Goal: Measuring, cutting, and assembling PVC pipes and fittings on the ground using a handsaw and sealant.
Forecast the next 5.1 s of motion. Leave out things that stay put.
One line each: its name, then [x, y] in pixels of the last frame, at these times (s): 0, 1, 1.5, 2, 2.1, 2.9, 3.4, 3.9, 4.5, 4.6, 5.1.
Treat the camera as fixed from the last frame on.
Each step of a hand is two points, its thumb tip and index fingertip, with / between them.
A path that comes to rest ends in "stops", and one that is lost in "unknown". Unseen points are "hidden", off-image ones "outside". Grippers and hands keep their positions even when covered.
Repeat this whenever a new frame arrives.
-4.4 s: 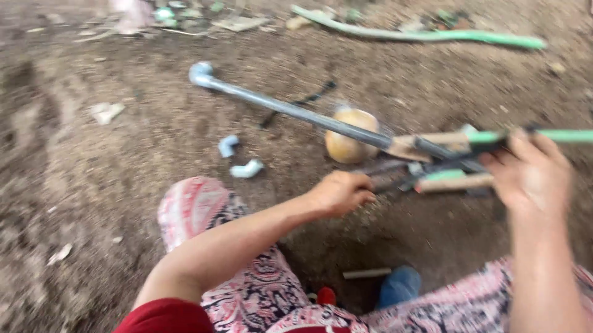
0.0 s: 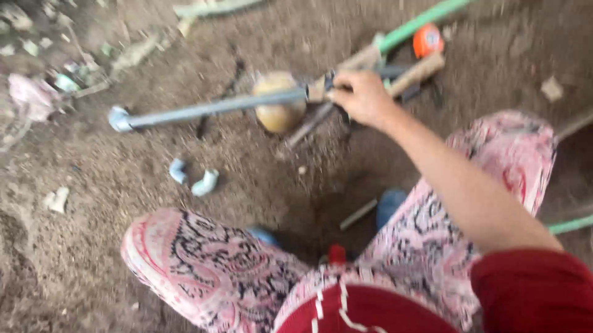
flat black rubber strip: [331, 82] [296, 108] [297, 119] [305, 106] [305, 106] [314, 99] [306, 100] [320, 94] [324, 88] [324, 90] [283, 175]
left hand: [129, 16]/outside [297, 122]/[300, 120] [298, 125]/[301, 120] [300, 127]/[301, 121] [300, 128]/[302, 120] [299, 130]/[302, 132] [285, 127]/[285, 132] [291, 136]/[292, 137] [282, 132]/[283, 134] [281, 135]/[282, 136] [295, 156]/[298, 157]
right hand: [334, 99]/[335, 91] [300, 85]/[302, 83] [290, 98]/[295, 106] [314, 73]/[317, 74] [312, 74]/[315, 75] [334, 57]/[336, 58] [329, 58]/[332, 62] [357, 39]/[359, 41] [373, 33]/[374, 38] [372, 31]/[371, 38] [301, 158]/[283, 145]

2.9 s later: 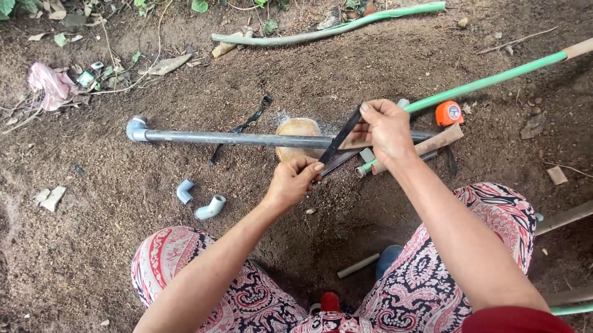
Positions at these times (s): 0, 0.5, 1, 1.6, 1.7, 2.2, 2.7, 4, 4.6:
flat black rubber strip: [339, 139] [332, 139] [346, 136] [351, 132] [351, 133] [298, 208] [306, 183] [312, 177] [300, 182]
left hand: [320, 166]/[321, 167] [308, 162]/[306, 166] [312, 171]/[312, 171] [304, 166]/[304, 168] [303, 169]/[303, 170] [313, 191]/[314, 192] [294, 178]/[290, 178] [298, 149]/[290, 144] [286, 146]/[283, 154]
right hand: [364, 104]/[366, 105] [360, 104]/[362, 108] [389, 93]/[390, 95] [405, 90]/[405, 94] [405, 89]/[403, 95] [320, 195]/[302, 179] [321, 197]/[320, 188] [313, 188]/[311, 187] [304, 210]/[304, 212]

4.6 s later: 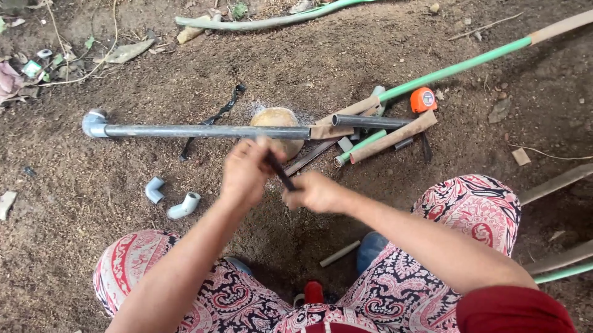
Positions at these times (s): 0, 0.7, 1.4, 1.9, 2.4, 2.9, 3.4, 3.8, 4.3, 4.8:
flat black rubber strip: [280, 172] [202, 152] [114, 148] [126, 151] [170, 173] [236, 182] [235, 183] [233, 185] hidden hidden
twisted black rubber strip: [211, 120] [211, 120] [203, 109] [213, 164] [319, 186] [313, 211] stops
short dark grey PVC pipe: [371, 122] [371, 122] [371, 122] [371, 122] [371, 122] [371, 122] [392, 118] [381, 117] stops
short flattened tan hose piece: [331, 132] [315, 124] [320, 128] [320, 128] [320, 128] [320, 128] [328, 125] [320, 128] [320, 153] [324, 177]
longer tan hose piece: [394, 138] [394, 138] [394, 138] [394, 138] [394, 138] [394, 138] [404, 128] [398, 145] stops
hacksaw blade: [311, 155] [311, 155] [311, 155] [311, 155] [311, 155] [311, 155] [311, 155] [311, 155] [311, 155] [321, 140]
short green hose piece: [361, 147] [361, 147] [361, 147] [361, 147] [361, 147] [361, 147] [349, 142] [364, 128] stops
left hand: [262, 135]/[260, 144] [169, 96]/[180, 95] [64, 100]/[77, 94] [75, 100]/[83, 112] [144, 117]/[145, 115] [239, 138]/[230, 130] [237, 135]/[229, 128] [240, 141]/[232, 133] stops
right hand: [286, 200]/[285, 202] [332, 125]/[330, 123] [168, 148]/[189, 153] [211, 207]/[208, 207] [345, 163]/[341, 157] [335, 148]/[325, 139] [353, 161]/[347, 136] [330, 136]/[325, 122] [337, 148]/[331, 146] [343, 130]/[341, 131]

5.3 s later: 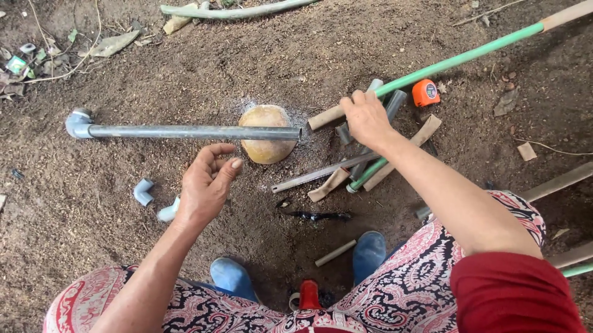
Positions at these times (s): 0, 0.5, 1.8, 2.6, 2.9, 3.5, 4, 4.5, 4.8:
flat black rubber strip: hidden hidden hidden hidden hidden [225, 188] [163, 213] [206, 208] [248, 203]
long green hose with tan sleeves: [459, 59] [469, 50] [457, 90] [432, 99] [413, 109] [398, 110] [396, 104] [424, 99] [453, 95]
grey-blue PVC elbow fitting: [142, 191] [142, 191] [142, 191] [142, 191] [142, 191] [142, 191] [143, 171] [170, 141] [235, 152]
left hand: [237, 160]/[231, 148] [241, 163]/[237, 150] [293, 158]/[283, 136] [282, 146]/[272, 138] [284, 142]/[273, 132] [225, 159]/[227, 150] [149, 178]/[135, 181] [177, 144]/[170, 141] [243, 161]/[230, 152]
right hand: [351, 116]/[347, 108] [338, 109]/[334, 92] [299, 154]/[284, 133] [290, 143]/[278, 133] [296, 154]/[281, 142] [282, 149]/[278, 141] [283, 156]/[278, 143] [270, 145]/[273, 132] [283, 141]/[279, 127]

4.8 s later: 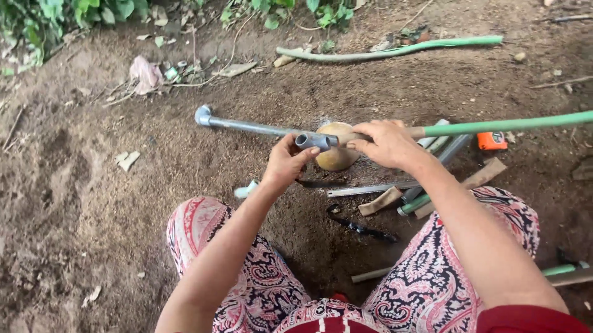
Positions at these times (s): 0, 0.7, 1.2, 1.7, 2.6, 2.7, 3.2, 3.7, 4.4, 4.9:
long green hose with tan sleeves: [505, 125] [512, 135] [505, 136] [506, 139] [501, 141] [500, 142] [500, 145] [499, 139] [501, 142] [499, 144]
grey-blue PVC elbow fitting: [312, 142] [322, 147] [320, 149] [321, 151] [315, 150] [316, 150] [317, 151] [315, 150] [320, 153] [321, 151]
left hand: [317, 148]/[308, 141] [327, 156]/[319, 142] [322, 152]/[317, 145] [324, 152]/[323, 149] [324, 151]/[321, 147] [325, 152]/[322, 147] [321, 150]/[322, 149] [328, 148]/[327, 144] [330, 155]/[330, 148] [332, 155]/[330, 149]
right hand: [351, 141]/[350, 132] [350, 148]/[349, 137] [350, 155]/[345, 142] [344, 159]/[337, 147] [341, 161]/[335, 147] [339, 163]/[332, 149] [340, 163]/[334, 151] [343, 163]/[334, 146] [343, 163]/[335, 147] [341, 162]/[334, 152]

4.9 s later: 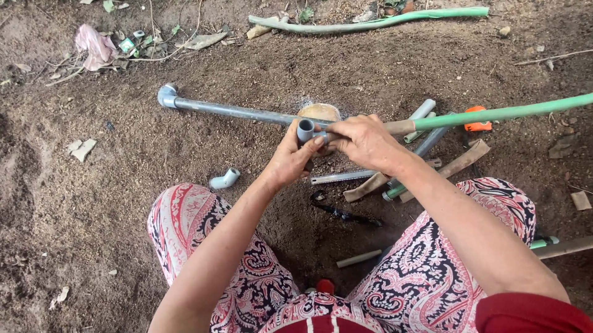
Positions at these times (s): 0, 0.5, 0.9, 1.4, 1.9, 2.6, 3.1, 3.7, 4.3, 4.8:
flat black rubber strip: hidden hidden hidden hidden hidden [321, 156] [323, 155] [304, 165] [290, 172] [271, 189]
long green hose with tan sleeves: [498, 114] [494, 114] [496, 113] [496, 115] [495, 114] [500, 110] [502, 109] [499, 107] [485, 110] [475, 111]
grey-blue PVC elbow fitting: [309, 132] [306, 132] [306, 130] [308, 131] [307, 133] [310, 129] [313, 128] [309, 127] [284, 145] [269, 150]
left hand: [319, 134]/[317, 128] [322, 132]/[316, 129] [320, 129]/[314, 127] [324, 131]/[319, 128] [322, 130]/[316, 129] [318, 123]/[315, 127] [318, 121]/[316, 126] [320, 118]/[313, 120] [297, 149]/[286, 148] [275, 153]/[265, 149]
right hand: [329, 142]/[321, 130] [328, 145]/[323, 129] [333, 146]/[328, 120] [329, 147]/[328, 128] [331, 145]/[329, 131] [341, 142]/[330, 123] [338, 139]/[330, 128] [339, 133]/[325, 123] [337, 144]/[328, 133] [340, 147]/[331, 133]

